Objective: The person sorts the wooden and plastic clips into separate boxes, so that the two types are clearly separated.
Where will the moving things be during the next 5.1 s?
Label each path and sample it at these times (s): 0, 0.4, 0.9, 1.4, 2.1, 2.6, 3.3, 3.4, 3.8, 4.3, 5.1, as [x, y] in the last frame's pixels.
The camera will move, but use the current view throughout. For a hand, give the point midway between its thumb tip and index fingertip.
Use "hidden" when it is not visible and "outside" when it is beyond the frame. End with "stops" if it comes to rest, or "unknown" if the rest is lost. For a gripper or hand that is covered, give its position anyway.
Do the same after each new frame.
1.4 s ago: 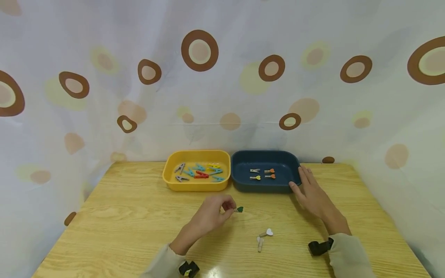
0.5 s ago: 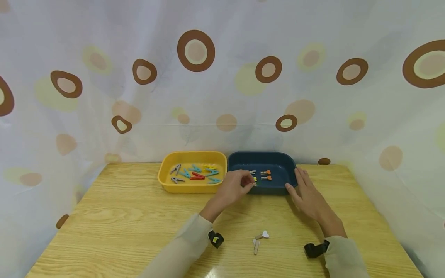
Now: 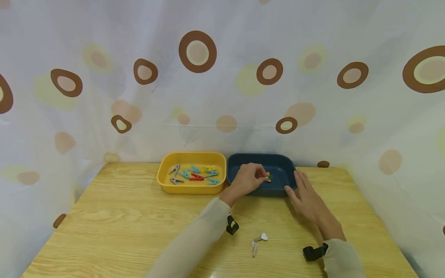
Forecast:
wooden clip with green heart: [267, 178] [276, 178] [280, 178] [279, 183] stops
wooden clip with white heart: [261, 238] [261, 238] [261, 238] [261, 238] [261, 238] [261, 238] [261, 238] [262, 236] [262, 237] [257, 231] [253, 212]
left hand: [270, 177] [278, 177] [280, 176] [281, 176] [280, 181] [273, 207] [264, 230] [264, 232] [264, 235] [259, 228] [255, 210]

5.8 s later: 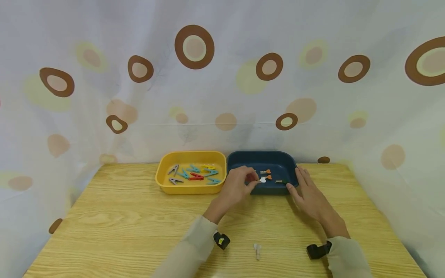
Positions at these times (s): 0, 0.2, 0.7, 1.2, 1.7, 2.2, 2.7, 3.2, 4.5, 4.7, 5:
wooden clip with white heart: [261, 180] [262, 175] [271, 167] [279, 165] [282, 170] [280, 177] stops
left hand: [262, 180] [264, 175] [273, 167] [281, 165] [284, 169] [280, 169] [280, 172] [277, 183] [268, 251] [265, 252] [262, 242]

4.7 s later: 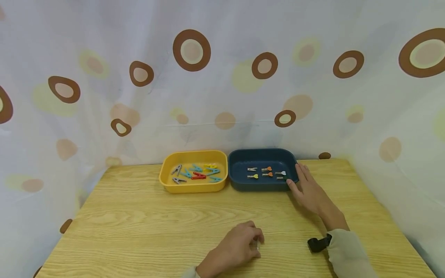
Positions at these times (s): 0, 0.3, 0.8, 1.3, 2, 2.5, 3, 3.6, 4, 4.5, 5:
wooden clip with white heart: [258, 246] [255, 242] [250, 236] [249, 233] [247, 208] [253, 177] [264, 164] [275, 161] [280, 163] [277, 166] [277, 166]
left hand: [266, 246] [263, 236] [256, 227] [249, 227] [248, 205] [254, 177] [264, 164] [275, 160] [279, 162] [275, 159] [266, 168]

